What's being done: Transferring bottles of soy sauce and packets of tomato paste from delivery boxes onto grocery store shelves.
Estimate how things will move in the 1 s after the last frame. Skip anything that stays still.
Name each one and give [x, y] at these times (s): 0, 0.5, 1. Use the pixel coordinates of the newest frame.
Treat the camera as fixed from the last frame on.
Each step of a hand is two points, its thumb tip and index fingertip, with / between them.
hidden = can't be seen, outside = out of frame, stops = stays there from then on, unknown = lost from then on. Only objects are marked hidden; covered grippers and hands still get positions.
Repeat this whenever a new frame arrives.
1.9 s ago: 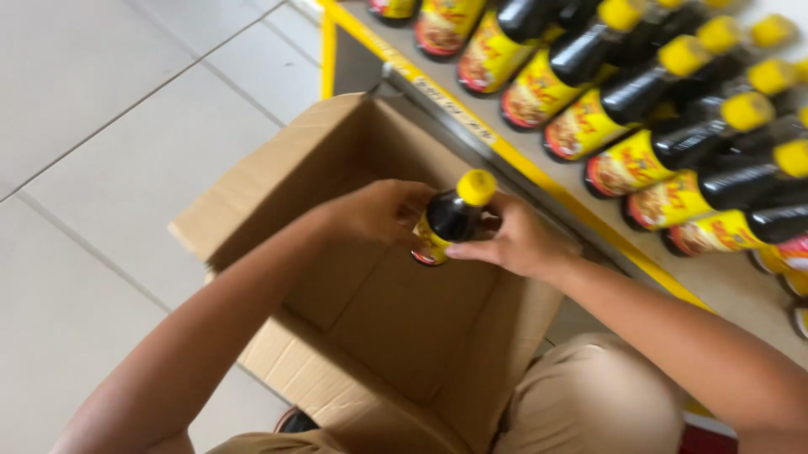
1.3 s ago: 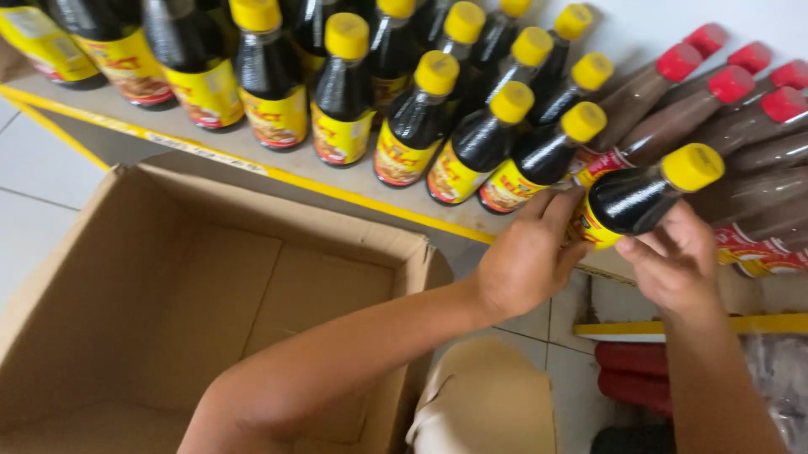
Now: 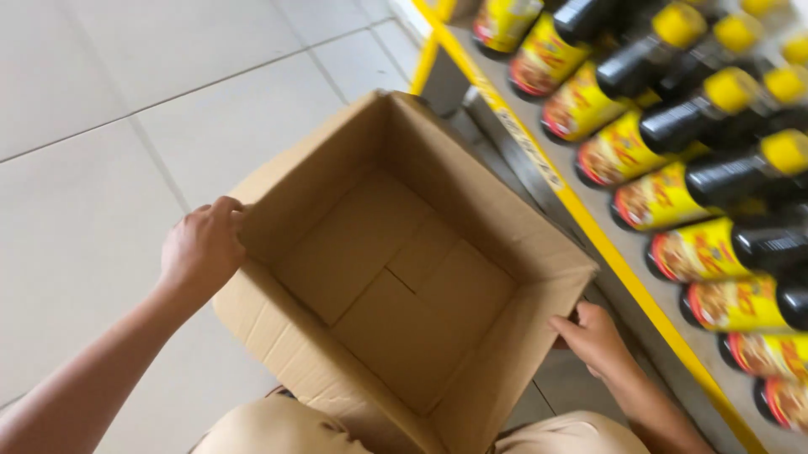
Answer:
empty cardboard box: [398, 271] [416, 255] [191, 230]
left hand: [239, 232]/[237, 211] [259, 272]/[217, 230] [51, 374]/outside
right hand: [551, 322]/[547, 315] [605, 348]/[602, 321] [422, 217]/[417, 201]

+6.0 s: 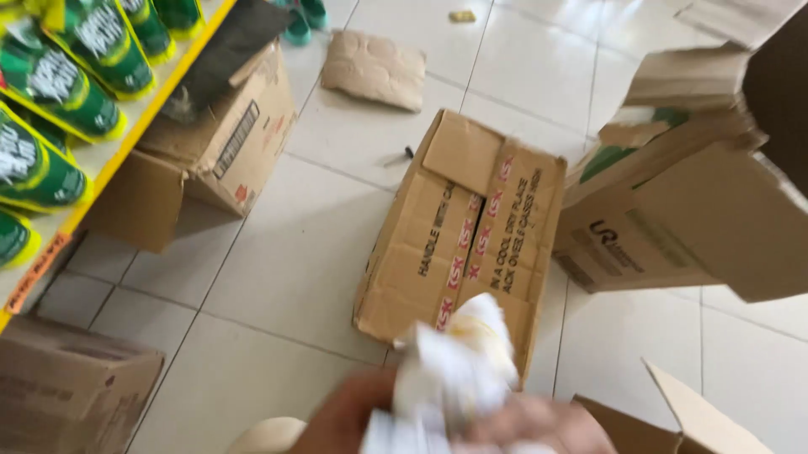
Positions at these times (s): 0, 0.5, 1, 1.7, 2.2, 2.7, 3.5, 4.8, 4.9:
cardboard box with red-printed tape: [465, 233] [465, 233] [465, 233] [456, 262] [446, 277] [444, 258] [372, 232] [279, 334] [290, 323]
left hand: [369, 267]/[369, 265] [102, 394]/[130, 370] unknown

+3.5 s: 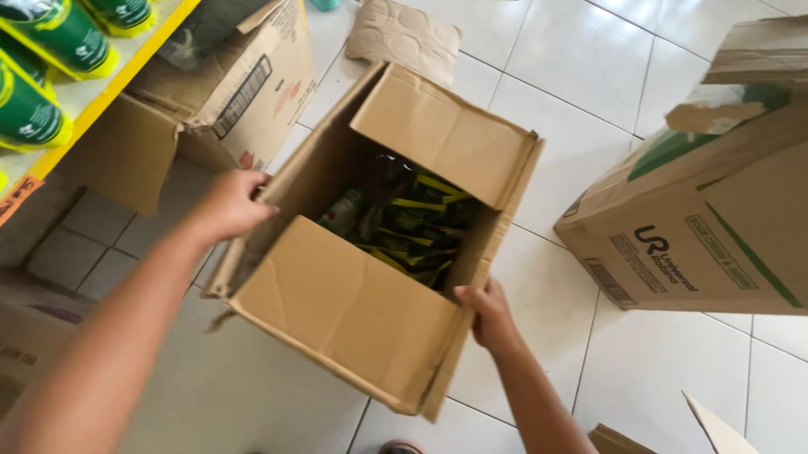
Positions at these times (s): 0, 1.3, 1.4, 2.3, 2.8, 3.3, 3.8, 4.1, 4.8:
cardboard box with red-printed tape: [385, 240] [278, 345] [291, 335] [248, 376] [131, 437] outside outside outside outside
green tomato paste pouch: [342, 212] [342, 212] [342, 212] [342, 212] [342, 212] [342, 212] [342, 212] [271, 263] hidden
left hand: [277, 213]/[273, 187] outside/[149, 421] outside/[145, 413] outside/[286, 397] outside/[260, 435] [14, 398]/[15, 359] outside outside outside
right hand: [464, 288]/[459, 277] [435, 204]/[469, 125] [439, 188]/[481, 116] [477, 163]/[487, 151] [318, 220]/[327, 188] [287, 290]/[291, 281] [265, 286]/[268, 273] [276, 275]/[278, 272] [261, 276]/[266, 265]

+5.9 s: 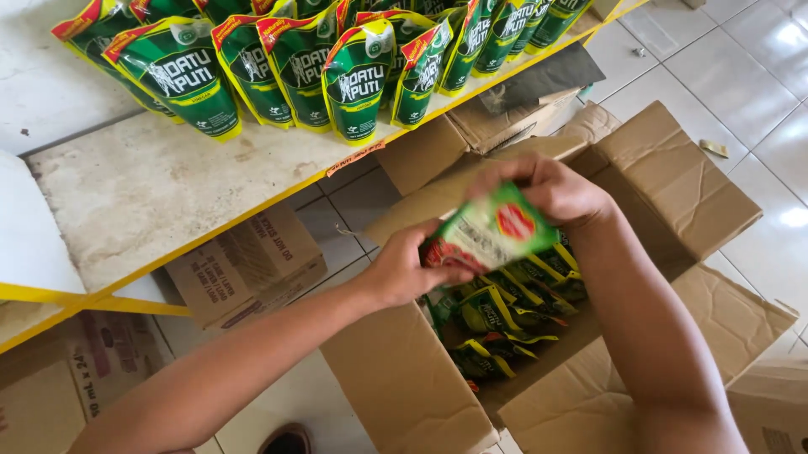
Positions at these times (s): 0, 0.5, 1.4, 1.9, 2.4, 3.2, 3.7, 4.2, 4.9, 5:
green tomato paste pouch: [490, 232] [443, 140] [348, 137] [247, 212] [374, 202] [431, 50] hidden hidden hidden hidden
left hand: [470, 283]/[464, 235] [433, 197]/[419, 169] [429, 218]/[415, 181] [439, 243]/[434, 211] [442, 160]/[404, 94] [476, 61]/[452, 10] [503, 55]/[475, 13] [529, 292]/[524, 289] [465, 287]/[464, 282] [464, 290]/[462, 284]
right hand: [521, 218]/[488, 220] [433, 230]/[425, 189] [459, 211]/[460, 204] [478, 239]/[482, 208] [503, 134]/[533, 98] [458, 97]/[480, 20] [457, 116]/[462, 73] [538, 279]/[531, 273] [517, 304]/[515, 296] [510, 301]/[508, 293]

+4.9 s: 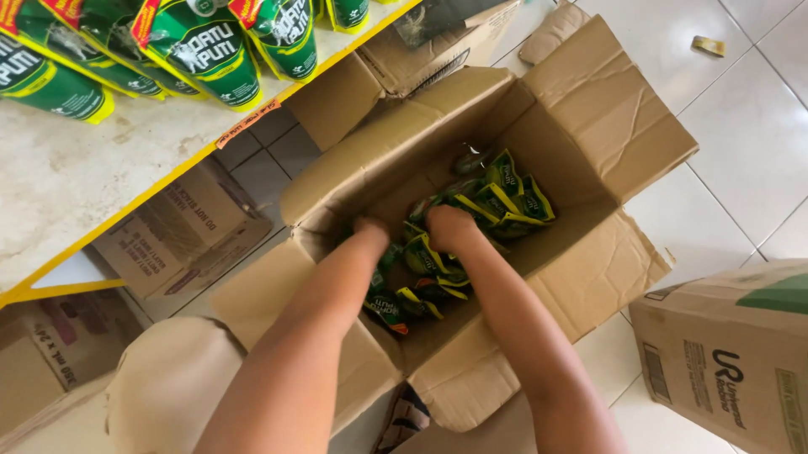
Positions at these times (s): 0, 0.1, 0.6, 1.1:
green tomato paste pouch: [386, 256] [385, 255] [380, 252] [391, 220]
left hand: [390, 223]/[390, 218] [389, 226]/[389, 221] [386, 248]/[380, 243] [367, 259]/[385, 233]
right hand: [437, 240]/[436, 233] [431, 236]/[430, 229] [398, 227]/[395, 222] [420, 236]/[409, 198]

